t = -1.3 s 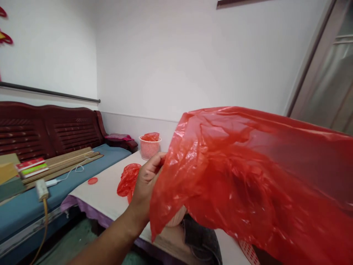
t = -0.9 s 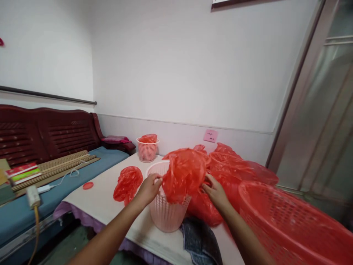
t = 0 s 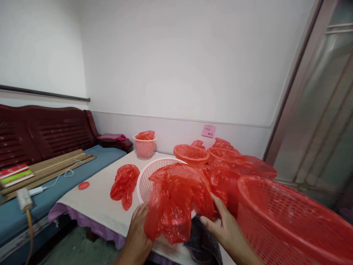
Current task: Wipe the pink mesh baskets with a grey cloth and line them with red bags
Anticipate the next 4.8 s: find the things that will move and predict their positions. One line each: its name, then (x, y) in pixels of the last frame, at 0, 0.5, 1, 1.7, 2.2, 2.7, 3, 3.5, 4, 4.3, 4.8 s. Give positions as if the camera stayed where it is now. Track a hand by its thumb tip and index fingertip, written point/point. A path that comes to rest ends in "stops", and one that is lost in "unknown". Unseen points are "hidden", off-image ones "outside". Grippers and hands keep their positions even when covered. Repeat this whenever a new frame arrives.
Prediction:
red plastic bag: (178, 200) (189, 203) (184, 221) (161, 227) (176, 228) (161, 219) (158, 216) (165, 213) (159, 216) (165, 216) (166, 214)
pale pink mesh basket: (165, 195) (169, 203) (169, 201) (170, 201) (165, 215) (169, 208) (167, 207) (167, 210) stops
left hand: (158, 220)/(163, 202) (160, 242)/(166, 232) (141, 183)/(144, 181) (145, 190)/(145, 186) (164, 195)/(165, 200) (152, 175)/(152, 177) (149, 171)/(148, 174) (144, 176)/(142, 183) (138, 185)/(138, 192) (143, 187)/(142, 193) (141, 181)/(139, 190)
right hand: (202, 215)/(205, 193) (205, 187)/(205, 190) (202, 196)/(200, 195) (201, 202)/(195, 195) (198, 207)/(189, 197) (197, 199)/(193, 200) (196, 200)/(191, 198) (191, 189)/(186, 188) (185, 184)/(182, 182) (184, 178)/(182, 180) (184, 174)/(185, 178)

